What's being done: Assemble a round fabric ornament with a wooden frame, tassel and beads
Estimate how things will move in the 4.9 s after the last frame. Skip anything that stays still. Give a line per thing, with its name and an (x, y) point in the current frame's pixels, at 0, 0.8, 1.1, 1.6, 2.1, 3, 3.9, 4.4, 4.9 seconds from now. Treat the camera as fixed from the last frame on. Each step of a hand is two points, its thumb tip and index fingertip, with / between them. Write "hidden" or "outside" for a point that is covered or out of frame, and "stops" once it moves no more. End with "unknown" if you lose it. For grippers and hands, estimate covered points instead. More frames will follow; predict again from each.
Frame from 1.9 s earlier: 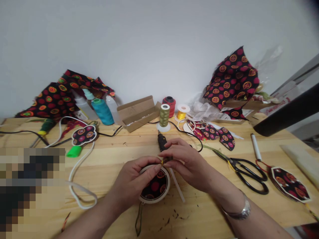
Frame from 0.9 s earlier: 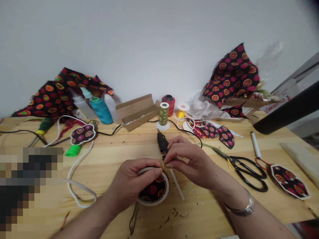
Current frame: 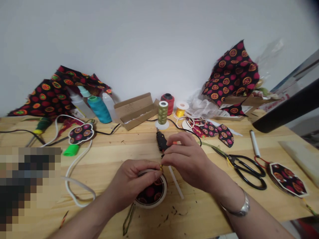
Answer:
round fabric ornament with wooden frame and green tassel: (151, 189) (151, 187) (151, 187) (151, 188) (150, 192) (153, 181) (155, 165) (156, 172) (161, 204)
left hand: (162, 173)/(164, 178) (161, 171)/(163, 177) (162, 171)/(164, 177) (161, 171)/(162, 178) (162, 173)/(164, 174) (157, 160)/(156, 151) (145, 149)/(153, 146) (158, 164)/(164, 159) (165, 195)/(170, 197)
right hand: (169, 158)/(163, 166) (164, 166)/(163, 168) (165, 166)/(165, 166) (165, 166)/(163, 169) (170, 160)/(160, 170) (157, 166)/(159, 167) (162, 151)/(167, 158) (178, 140)/(175, 138) (167, 184)/(165, 183)

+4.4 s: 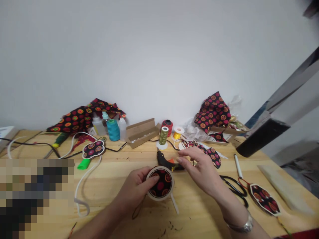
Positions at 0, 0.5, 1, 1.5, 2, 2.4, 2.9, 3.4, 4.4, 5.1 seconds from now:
round fabric ornament with wooden frame and green tassel: (160, 183) (164, 209) (165, 177) (160, 176) (157, 176) (157, 177) (155, 178) (159, 172) (156, 176) (157, 178)
left hand: (162, 176)/(166, 173) (167, 199)/(171, 203) (156, 181)/(159, 174) (156, 180)/(156, 176) (152, 180)/(153, 174) (152, 182)/(153, 175) (151, 181)/(153, 173) (154, 170)/(158, 165) (146, 181)/(152, 165) (147, 178)/(153, 166)
right hand: (177, 158)/(175, 156) (168, 193)/(167, 193) (173, 171)/(173, 174) (169, 171)/(167, 172) (166, 177)/(163, 178) (167, 178)/(165, 179) (166, 177)/(164, 174) (164, 163)/(160, 162) (164, 169)/(162, 169) (163, 169)/(162, 171)

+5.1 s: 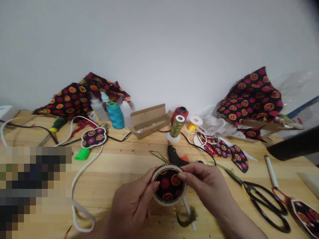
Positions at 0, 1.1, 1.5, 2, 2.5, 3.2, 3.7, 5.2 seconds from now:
round fabric ornament with wooden frame and green tassel: (169, 185) (164, 219) (164, 205) (163, 212) stops
long brown cardboard box: (150, 121) (150, 121) (150, 121) (150, 121) (150, 121) (150, 122) (133, 123) (144, 171)
left hand: (155, 182)/(164, 166) (148, 198)/(153, 193) (149, 186)/(154, 183) (145, 175)/(147, 170) (139, 135)/(137, 125) (133, 138)/(135, 141) (117, 153)/(121, 149) (141, 191)/(148, 173)
right hand: (178, 174)/(176, 175) (192, 170)/(179, 157) (193, 171)/(180, 161) (190, 172)/(181, 162) (190, 175)/(183, 172) (181, 174)/(173, 175) (150, 144)/(151, 154) (163, 163)/(159, 168)

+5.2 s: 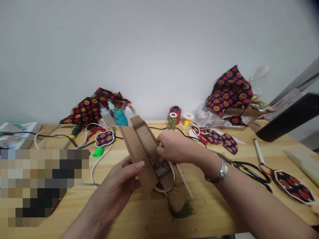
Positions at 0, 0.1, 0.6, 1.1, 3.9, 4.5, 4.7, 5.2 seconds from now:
long brown cardboard box: (148, 156) (147, 158) (141, 160) (126, 150) hidden (137, 134) (146, 144) (144, 140)
bunch of small white beads: (162, 169) (164, 168) (165, 169) (154, 158) (164, 167) (184, 151) (196, 147) (194, 150)
left hand: (145, 162)/(150, 154) (145, 166)/(149, 155) (149, 164)/(147, 156) (142, 160)/(141, 156) unknown
right hand: (161, 148)/(159, 153) (162, 147)/(162, 152) (161, 149)/(164, 156) (179, 135)/(163, 139) (164, 147)/(153, 151) (187, 137)/(176, 131) (199, 133)/(186, 125) (195, 135)/(185, 130)

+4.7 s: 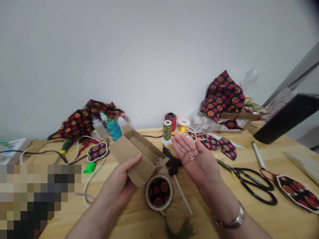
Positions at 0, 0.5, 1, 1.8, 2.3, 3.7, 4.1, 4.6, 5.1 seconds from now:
long brown cardboard box: (140, 156) (139, 151) (129, 155) (134, 146) stops
bunch of small white beads: (192, 157) (191, 160) (190, 160) (188, 163) (170, 188) (136, 180) (133, 183) hidden hidden
left hand: (140, 156)/(142, 148) (144, 151)/(143, 144) (136, 154)/(133, 146) (139, 148)/(146, 146) (159, 168)/(166, 161) (134, 156)/(147, 149) (135, 157)/(140, 154) (152, 166)/(150, 172) (156, 169)/(154, 177)
right hand: (195, 141)/(181, 134) (191, 143)/(180, 139) (191, 143)/(180, 140) (188, 145)/(178, 143) (187, 157)/(158, 160) (140, 171)/(137, 177) (137, 175)/(134, 182) (156, 160)/(153, 167) (157, 166)/(153, 171)

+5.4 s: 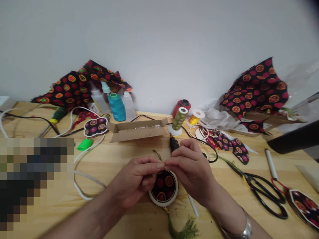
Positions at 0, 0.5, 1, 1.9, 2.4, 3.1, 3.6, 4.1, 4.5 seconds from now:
black hot glue gun with orange trigger: (175, 147) (175, 147) (180, 156) (195, 175) stops
left hand: (167, 166)/(161, 171) (164, 156)/(153, 164) (161, 155)/(154, 159) (159, 154)/(152, 159) (159, 154)/(155, 157) stops
right hand: (167, 162)/(163, 167) (187, 146)/(181, 144) (191, 159)/(183, 155) (189, 183)/(193, 182) (186, 182)/(196, 184) stops

